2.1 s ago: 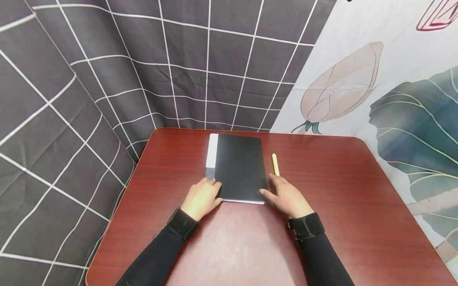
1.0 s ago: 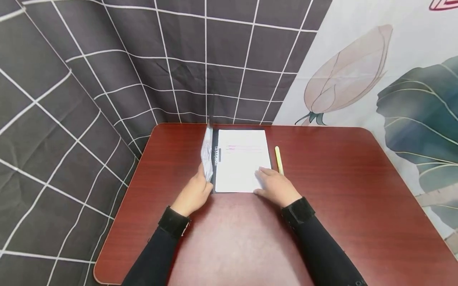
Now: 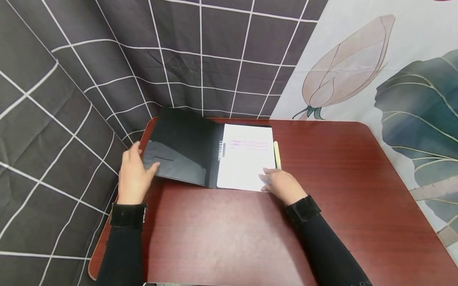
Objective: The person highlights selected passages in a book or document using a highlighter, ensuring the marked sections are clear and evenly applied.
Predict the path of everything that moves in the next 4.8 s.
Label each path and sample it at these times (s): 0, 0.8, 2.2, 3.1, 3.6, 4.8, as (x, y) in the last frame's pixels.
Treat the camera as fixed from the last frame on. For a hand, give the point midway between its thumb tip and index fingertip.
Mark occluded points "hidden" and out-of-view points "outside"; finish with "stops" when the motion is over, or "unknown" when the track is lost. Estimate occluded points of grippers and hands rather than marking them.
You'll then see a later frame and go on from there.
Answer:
yellow highlighter: (278, 157) (278, 157) (282, 157) (286, 158) (292, 156) (298, 150)
small translucent highlighter cap: hidden (285, 168) (287, 171) (293, 172) (297, 172) (293, 167)
left hand: (150, 153) (221, 171) (233, 175) (232, 176) (234, 178) (225, 161)
right hand: (264, 183) (273, 187) (286, 158) (291, 158) (296, 156) (300, 153)

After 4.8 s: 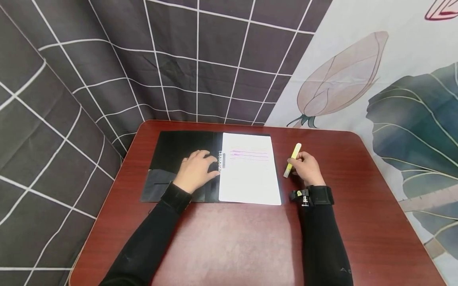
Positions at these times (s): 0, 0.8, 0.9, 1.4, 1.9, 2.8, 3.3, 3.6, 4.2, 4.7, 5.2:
yellow highlighter: (293, 159) (273, 154) (273, 154) (273, 155) (325, 143) (342, 148) (349, 148) (346, 147) (324, 145) (291, 152) (280, 155)
small translucent highlighter cap: (286, 174) hidden hidden hidden hidden hidden hidden hidden (297, 164) stops
left hand: (219, 167) (260, 159) (260, 158) (259, 160) (244, 155) (302, 167) (305, 164) (303, 166) (247, 171) (236, 178) (236, 182)
right hand: (294, 160) (272, 153) (271, 153) (269, 153) (323, 141) (342, 140) (350, 140) (346, 139) (321, 138) (286, 148) (276, 153)

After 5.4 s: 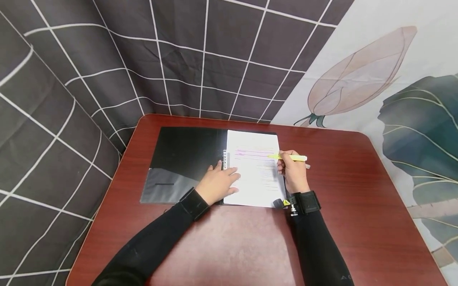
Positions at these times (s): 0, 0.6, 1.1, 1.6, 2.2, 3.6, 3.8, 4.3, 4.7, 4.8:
yellow highlighter: (289, 157) (284, 158) (281, 157) (254, 156) (251, 156) (251, 157) (252, 157) (254, 157) stops
right hand: (284, 155) (280, 155) (275, 156) (252, 157) (249, 158) (249, 160) (250, 160) (252, 160) stops

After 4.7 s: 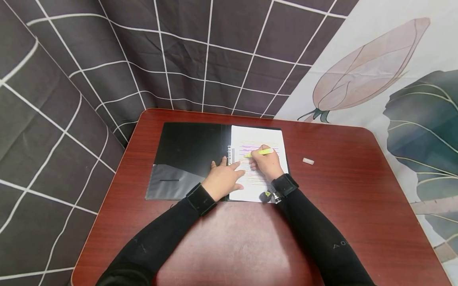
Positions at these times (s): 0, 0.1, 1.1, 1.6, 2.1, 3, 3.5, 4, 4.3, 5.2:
yellow highlighter: (259, 153) (260, 153) (265, 154) (267, 154) (268, 154) (273, 155) (275, 154) (277, 155) (278, 155) (283, 155)
right hand: (257, 155) (257, 155) (262, 156) (264, 156) (266, 156) (270, 157) (272, 157) (274, 157) (276, 157) (279, 157)

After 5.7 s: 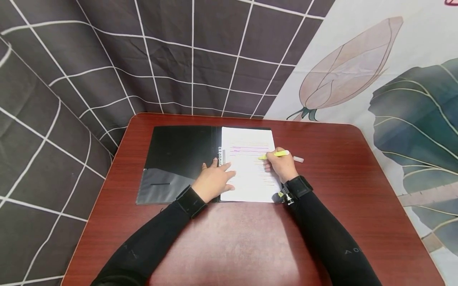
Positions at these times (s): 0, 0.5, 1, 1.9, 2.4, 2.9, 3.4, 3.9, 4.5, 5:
yellow highlighter: (275, 155) (276, 155) (279, 155) (284, 155) (286, 156) (287, 155) (254, 152) (244, 154) stops
right hand: (271, 157) (274, 157) (276, 157) (282, 157) (284, 157) (283, 154) (253, 153) (243, 155) stops

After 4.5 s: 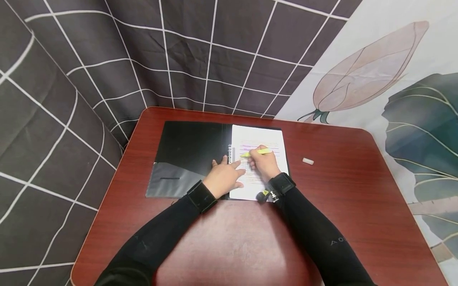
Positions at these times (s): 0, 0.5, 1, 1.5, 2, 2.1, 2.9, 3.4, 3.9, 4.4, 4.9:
yellow highlighter: (256, 153) (256, 153) (256, 153) (259, 153) (260, 152) (261, 153) (263, 154) (264, 154) (266, 152) (281, 158) (283, 162)
right hand: (255, 154) (253, 155) (254, 155) (257, 156) (258, 155) (259, 156) (261, 156) (261, 156) (264, 153) (276, 156) (279, 159)

